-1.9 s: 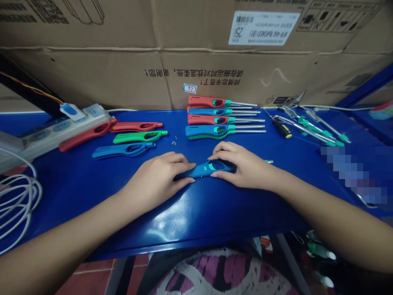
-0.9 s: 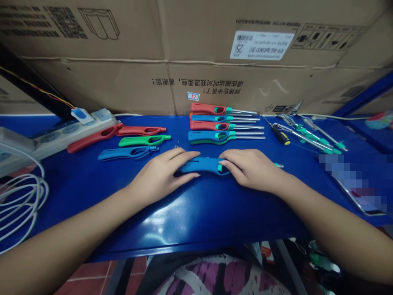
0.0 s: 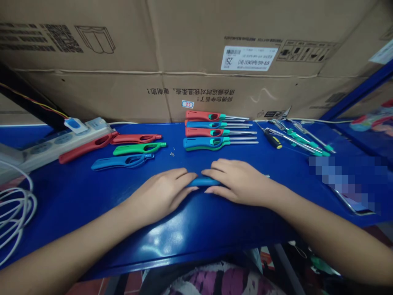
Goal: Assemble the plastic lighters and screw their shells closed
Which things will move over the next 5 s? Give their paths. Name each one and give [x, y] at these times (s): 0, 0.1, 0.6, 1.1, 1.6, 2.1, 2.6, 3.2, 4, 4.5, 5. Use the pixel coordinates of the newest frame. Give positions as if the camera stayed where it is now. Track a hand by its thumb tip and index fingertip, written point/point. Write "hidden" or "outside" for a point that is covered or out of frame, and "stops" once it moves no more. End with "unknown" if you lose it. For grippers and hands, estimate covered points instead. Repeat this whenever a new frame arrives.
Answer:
blue utility lighter: [206, 180] [209, 166] [200, 153] [207, 163] [206, 168] [205, 170] [207, 168] [208, 170] [216, 175] [206, 184] [221, 183]
black and yellow screwdriver: [272, 139] [272, 139] [272, 139] [272, 139] [272, 139] [272, 139] [272, 139] [272, 139] [303, 111] [185, 146] [225, 135]
left hand: [194, 187]/[197, 179] [187, 175]/[190, 165] [179, 163]/[180, 153] [191, 173]/[186, 180] [193, 171]/[194, 186] [192, 173]/[189, 188] [189, 179]/[191, 169] [191, 178]/[193, 166] [187, 187]/[195, 176] [192, 195]/[197, 184] [198, 192]/[205, 177]
right hand: [207, 191]/[206, 175] [218, 174]/[214, 155] [238, 147]/[236, 147] [224, 162]/[224, 159] [223, 168]/[220, 166] [220, 172]/[221, 171] [223, 168]/[221, 166] [220, 170]/[223, 170] [292, 110]/[292, 111] [184, 152]/[182, 144] [238, 115]/[230, 128]

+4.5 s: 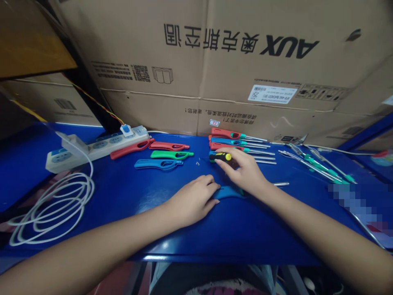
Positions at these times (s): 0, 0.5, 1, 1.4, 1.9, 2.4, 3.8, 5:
blue utility lighter: [230, 193] [245, 193] [249, 189] [248, 190] [244, 191] [250, 190] [240, 192] [239, 192]
black and yellow screwdriver: [219, 157] [255, 152] [259, 158] [260, 160] [261, 164] [265, 168] [264, 162] [259, 165]
small silver screw: hidden [217, 169] [224, 184] [226, 186] [227, 195] [228, 198] [228, 187] [227, 188]
left hand: [218, 200]/[221, 191] [223, 199]/[229, 187] [228, 192]/[228, 187] [227, 192]/[229, 191] [228, 201]/[226, 203] [226, 205]/[224, 206] [224, 200]/[223, 193] [224, 200]/[224, 189]
right hand: [217, 161]/[215, 154] [269, 138]/[259, 146] [266, 140]/[259, 151] [265, 141]/[259, 153] [253, 161]/[246, 160] [242, 184]/[242, 147] [246, 170]/[258, 142] [240, 176]/[248, 146]

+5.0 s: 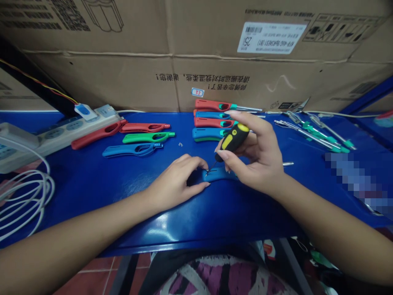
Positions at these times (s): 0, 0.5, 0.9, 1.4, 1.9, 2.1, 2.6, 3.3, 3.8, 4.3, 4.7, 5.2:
blue utility lighter: [225, 174] [224, 174] [225, 174] [224, 177] [223, 176] [223, 176] [223, 175] [231, 173] stops
black and yellow screwdriver: [228, 143] [226, 145] [225, 150] [208, 146] [210, 141] [211, 147] [208, 147] [221, 144] [222, 144] [227, 150] [221, 144] [227, 151]
right hand: [220, 158]/[229, 116] [218, 165]/[223, 120] [224, 162]/[217, 123] [204, 157]/[187, 123] [211, 146]/[194, 115] [202, 157]/[188, 124] [208, 152]/[192, 126] [218, 148]/[209, 117] [234, 134]/[211, 113] [222, 147]/[211, 124] [231, 137]/[207, 116] [223, 150]/[210, 129]

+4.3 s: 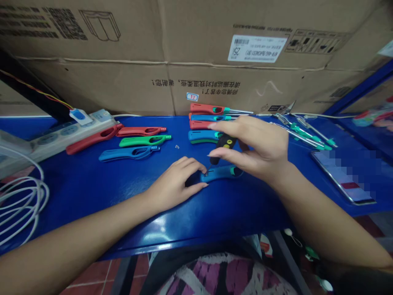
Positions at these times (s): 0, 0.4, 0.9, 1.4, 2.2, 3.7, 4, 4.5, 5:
black and yellow screwdriver: [220, 149] [215, 144] [220, 150] [215, 150] [221, 150] [210, 150] [209, 153] [211, 155] [212, 149]
right hand: [216, 147]/[205, 127] [223, 138]/[201, 119] [217, 149]/[204, 130] [222, 144]/[199, 132] [212, 156]/[201, 135] [220, 147]/[195, 132] [216, 152]/[195, 137] [215, 151]/[198, 142] [221, 143]/[198, 127]

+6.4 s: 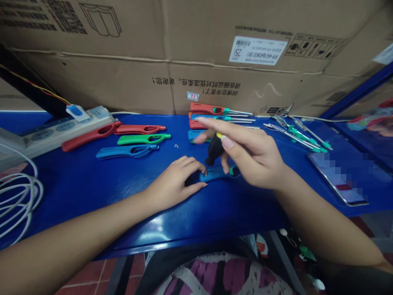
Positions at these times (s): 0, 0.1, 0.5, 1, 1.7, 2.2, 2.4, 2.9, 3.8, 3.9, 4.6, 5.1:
blue utility lighter: [226, 172] [225, 173] [225, 173] [223, 173] [233, 169] [227, 114] [224, 113] [222, 114] [218, 118] stops
black and yellow screwdriver: [214, 149] [215, 150] [220, 151] [213, 147] [309, 96] [279, 128] [277, 129] [277, 129] [277, 133] stops
blue utility lighter: hidden hidden hidden hidden [217, 135] [217, 135] [217, 135] [217, 135] [220, 145] [221, 146] [223, 147] [225, 146]
left hand: [207, 185]/[206, 177] [207, 184]/[206, 176] [206, 185]/[206, 176] [206, 185]/[205, 176] [213, 180]/[211, 170] [206, 117]/[205, 115] [205, 114]/[203, 114] [203, 116]/[203, 112] [157, 127]/[156, 124] [157, 130]/[156, 126] [208, 152]/[210, 145] [214, 150]/[216, 138]
right hand: [220, 143]/[195, 128] [212, 152]/[200, 136] [212, 156]/[206, 139] [221, 148]/[199, 132] [291, 96]/[296, 93] [273, 134]/[269, 129] [272, 137]/[264, 132] [269, 134]/[264, 133] [231, 138]/[223, 126] [231, 137]/[224, 126] [228, 138]/[222, 126] [227, 132]/[220, 123]

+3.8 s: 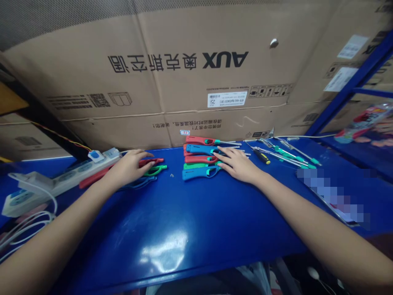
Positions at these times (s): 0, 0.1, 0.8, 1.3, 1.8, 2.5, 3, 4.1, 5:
blue utility lighter: [208, 150] [208, 150] [208, 150] [208, 150] [208, 150] [208, 150] [208, 150] [204, 146] [201, 156]
red utility lighter: [208, 141] [208, 141] [208, 141] [208, 141] [209, 143] [208, 168] [204, 167] [209, 166] [209, 166]
left hand: [155, 162]/[155, 158] [155, 165]/[156, 161] [199, 179]/[202, 172] [204, 177]/[206, 166] [207, 176]/[207, 165] [192, 165]/[198, 162] [189, 161]/[197, 158] [206, 184]/[206, 165] [208, 182]/[210, 166]
right hand: [219, 164]/[213, 154] [220, 163]/[213, 153] [217, 165]/[212, 154] [215, 159]/[210, 152] [213, 143]/[213, 144] [223, 171]/[217, 172] [215, 169]/[212, 170] [215, 153]/[210, 151] [204, 154]/[204, 146]

